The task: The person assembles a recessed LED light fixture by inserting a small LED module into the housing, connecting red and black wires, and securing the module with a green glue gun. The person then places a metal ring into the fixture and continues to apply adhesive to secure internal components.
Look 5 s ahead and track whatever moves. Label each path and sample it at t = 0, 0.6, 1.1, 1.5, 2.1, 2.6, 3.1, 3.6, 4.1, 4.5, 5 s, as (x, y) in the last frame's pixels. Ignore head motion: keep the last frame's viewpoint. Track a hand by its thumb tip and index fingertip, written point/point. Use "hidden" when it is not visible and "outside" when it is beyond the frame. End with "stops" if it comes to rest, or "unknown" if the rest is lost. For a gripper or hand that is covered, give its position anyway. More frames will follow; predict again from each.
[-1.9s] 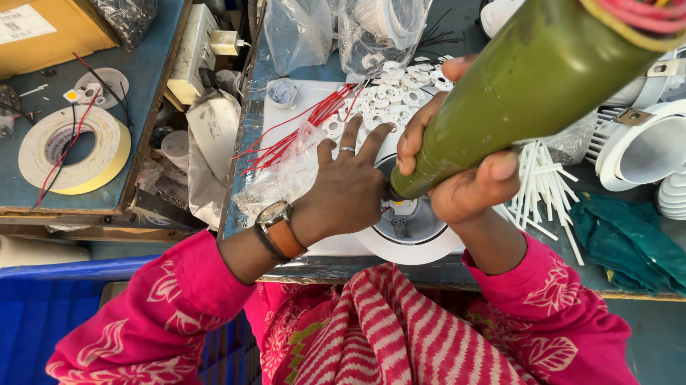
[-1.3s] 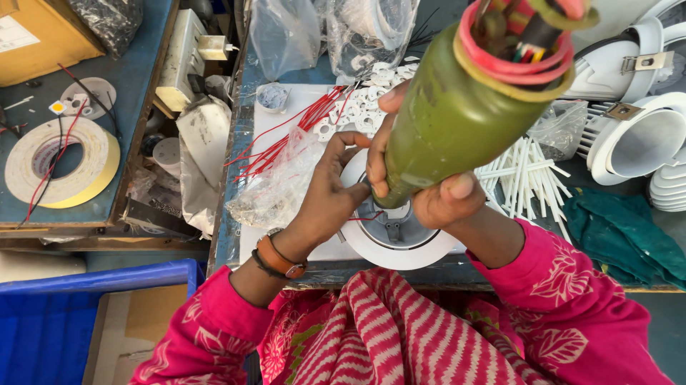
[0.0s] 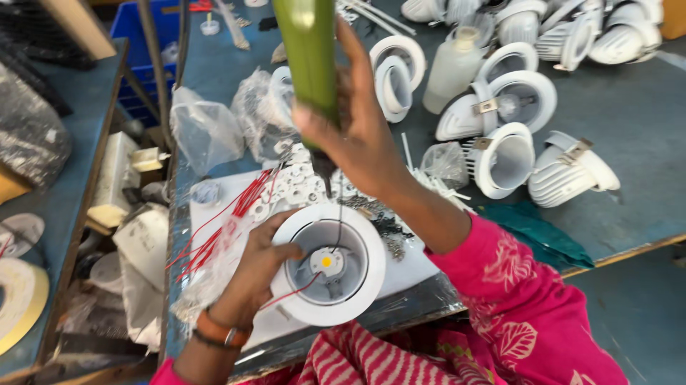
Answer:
white round downlight housing with LED module: (328, 264) (351, 265) (354, 262) (358, 268) (346, 273) (345, 272) (355, 271) stops
red and black LED lead wires: (300, 289) (394, 329) (393, 268) (424, 264) (398, 283) (403, 284) (360, 274) (363, 283) (371, 282) (364, 279) (359, 278)
left hand: (300, 254)/(306, 213) (330, 276)/(309, 234) (333, 273)/(314, 231) (341, 291)/(322, 240) (325, 289)/(303, 244) (324, 287)/(300, 244) (341, 287)/(322, 242) (344, 291)/(326, 240) (345, 288)/(327, 236) (341, 281)/(324, 234) (335, 281)/(318, 236)
right hand: (316, 117)/(324, 77) (376, 276)/(362, 262) (441, 273)/(420, 231) (476, 263)/(459, 252) (454, 302)/(443, 286) (476, 314)/(464, 305) (385, 277)/(373, 271) (392, 285)/(369, 278) (391, 290)/(370, 277) (382, 291)/(378, 280) (375, 286)/(370, 281)

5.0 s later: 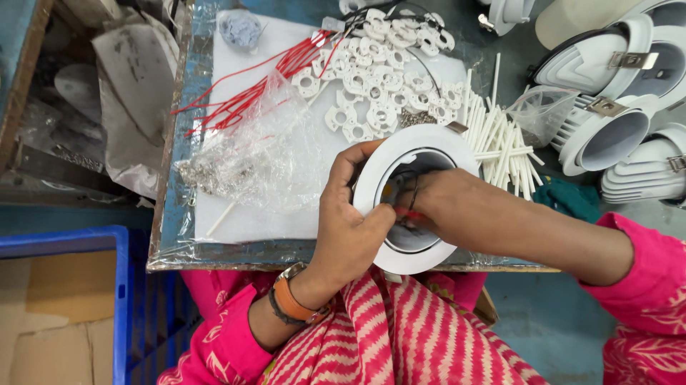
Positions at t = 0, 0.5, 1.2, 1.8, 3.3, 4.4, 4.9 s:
white round downlight housing with LED module: (415, 200) (415, 200) (416, 193) (414, 191) (395, 176) (421, 187) (416, 188)
red and black LED lead wires: (409, 212) (403, 220) (391, 215) (399, 217) (364, 203) (371, 206) (375, 204)
left hand: (386, 207)/(384, 149) (382, 206)/(378, 149) (375, 190)/(366, 137) (365, 198)/(358, 142) (330, 173)/(327, 111) (366, 178)/(375, 121) (338, 228)/(345, 232)
right hand: (414, 222)/(408, 214) (420, 226)/(401, 225) (419, 251)/(415, 240) (449, 280)/(455, 274) (389, 255)/(396, 234) (396, 231)/(398, 212) (391, 233)/(385, 231)

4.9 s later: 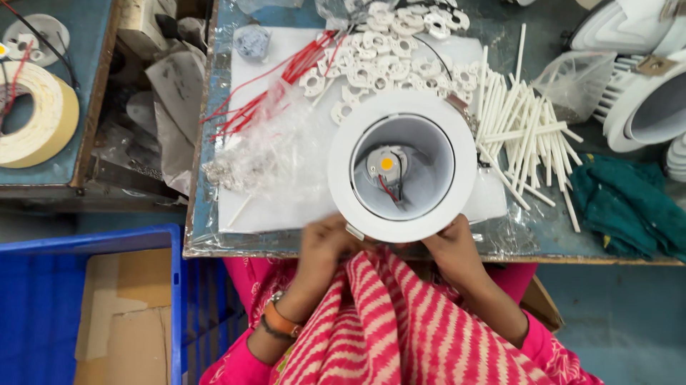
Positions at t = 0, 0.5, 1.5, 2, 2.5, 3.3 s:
red and black LED lead wires: (391, 195) (422, 264) (464, 252) (467, 256) (472, 244) (446, 256)
thin white sleeve tube: hidden hidden hidden hidden (552, 115) (522, 292)
left hand: (350, 220)/(359, 223) (422, 251)/(423, 242) (438, 235)/(447, 231) (437, 235)/(442, 233) (442, 238)/(447, 233) (420, 250)/(421, 243)
right hand: (412, 225)/(407, 223) (432, 282)/(426, 280) (486, 138)/(485, 132) (492, 151)/(486, 146) (535, 119)/(534, 114) (518, 295)/(521, 284)

